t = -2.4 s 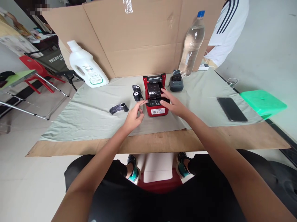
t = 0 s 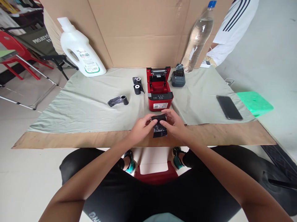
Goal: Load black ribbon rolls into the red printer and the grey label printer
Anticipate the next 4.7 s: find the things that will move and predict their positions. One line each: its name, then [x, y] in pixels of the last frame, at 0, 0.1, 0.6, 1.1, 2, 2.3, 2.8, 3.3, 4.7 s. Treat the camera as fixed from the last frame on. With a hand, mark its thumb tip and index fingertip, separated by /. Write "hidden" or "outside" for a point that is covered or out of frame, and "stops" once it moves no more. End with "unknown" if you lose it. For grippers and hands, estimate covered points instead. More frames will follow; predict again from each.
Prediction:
black ribbon roll: [160, 120] [160, 119] [158, 130] [158, 131] [156, 130] [154, 127] [157, 119] [154, 119] [144, 111]
left hand: [157, 119]/[158, 118] [156, 120]/[158, 119] [158, 136]/[165, 120] [158, 139]/[164, 122] [157, 131]/[163, 119] [160, 135]/[158, 116] [155, 116]/[151, 120] [152, 115]/[149, 118] [145, 114]/[146, 109]
right hand: [160, 121]/[161, 113] [159, 122]/[160, 114] [159, 129]/[153, 123] [163, 129]/[160, 125] [164, 121]/[161, 118] [158, 128]/[158, 121] [161, 120]/[161, 116] [157, 124]/[156, 117] [160, 123]/[155, 112]

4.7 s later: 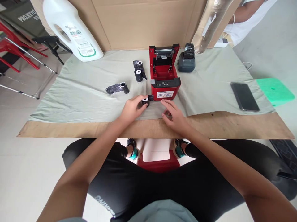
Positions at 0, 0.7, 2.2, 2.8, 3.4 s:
black ribbon roll: [146, 101] [123, 75] hidden [124, 76] [124, 76]
black ribbon roll: [139, 75] [139, 75] [137, 71] [159, 90] [158, 100]
left hand: [147, 104]/[148, 98] [128, 76]/[126, 74] [140, 77]/[135, 58] [161, 96]/[161, 67] [160, 105]/[169, 92]
right hand: [164, 114]/[158, 101] [162, 117]/[156, 107] [173, 103]/[166, 96] [163, 93]/[160, 98] [163, 100]/[162, 107]

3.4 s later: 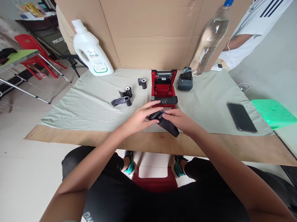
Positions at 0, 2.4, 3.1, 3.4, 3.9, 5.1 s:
black ribbon roll: [156, 115] hidden [164, 89] [165, 91] hidden hidden
right hand: [160, 116]/[159, 122] [182, 97]/[180, 102] [177, 77]/[174, 73] [177, 81]/[174, 83] [174, 93]/[176, 84] [174, 93]/[174, 85]

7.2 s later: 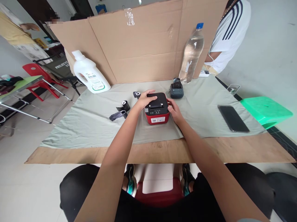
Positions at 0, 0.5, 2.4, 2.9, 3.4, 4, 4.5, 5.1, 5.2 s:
red printer: [157, 109] [157, 109] hidden [155, 89] stops
grey label printer: [176, 91] [176, 91] [174, 90] [173, 104] [163, 118] stops
right hand: [168, 105]/[164, 99] [167, 105]/[165, 99] [167, 91]/[175, 82] [167, 110]/[183, 98] [158, 124]/[172, 111] stops

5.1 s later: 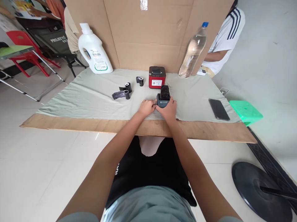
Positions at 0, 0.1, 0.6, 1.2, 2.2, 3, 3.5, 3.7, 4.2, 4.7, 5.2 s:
black ribbon roll: hidden hidden hidden hidden hidden hidden [164, 97] [164, 97] [165, 91] [151, 86] [151, 85]
left hand: [154, 106]/[157, 103] [154, 105]/[157, 104] [154, 105]/[157, 102] [154, 106]/[155, 101] [153, 105]/[157, 100] [156, 107]/[164, 100] [155, 108]/[162, 110] [155, 109]/[160, 113] [153, 99]/[156, 102] [150, 85]/[147, 85] [149, 87]/[149, 85]
right hand: [157, 107]/[170, 97] [157, 107]/[169, 97] [157, 106]/[170, 97] [157, 106]/[170, 97] [158, 105]/[169, 97] [174, 84]/[168, 85] [169, 87]/[168, 90] [167, 97]/[164, 98] [169, 93]/[167, 91] [153, 85]/[153, 86] [152, 87]/[150, 84]

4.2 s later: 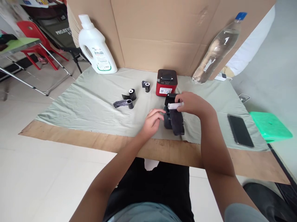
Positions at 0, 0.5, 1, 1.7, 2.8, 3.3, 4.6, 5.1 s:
black ribbon roll: [132, 94] [132, 94] [132, 94] [132, 94] [131, 93] [167, 95] [172, 113] hidden
black ribbon roll: [175, 106] [158, 101] [159, 99] [160, 95] [142, 94] stops
left hand: [160, 116]/[163, 120] [157, 101]/[154, 97] [156, 102]/[155, 98] [156, 102]/[150, 104] [162, 110]/[162, 108] [160, 104]/[157, 109] [173, 124]/[175, 124] [172, 119]/[175, 116]
right hand: [180, 109]/[177, 107] [161, 101]/[161, 101] [159, 102]/[158, 97] [160, 98]/[157, 91] [132, 95]/[129, 93] [168, 94]/[172, 96] [174, 105]/[176, 101] [177, 114]/[178, 104]

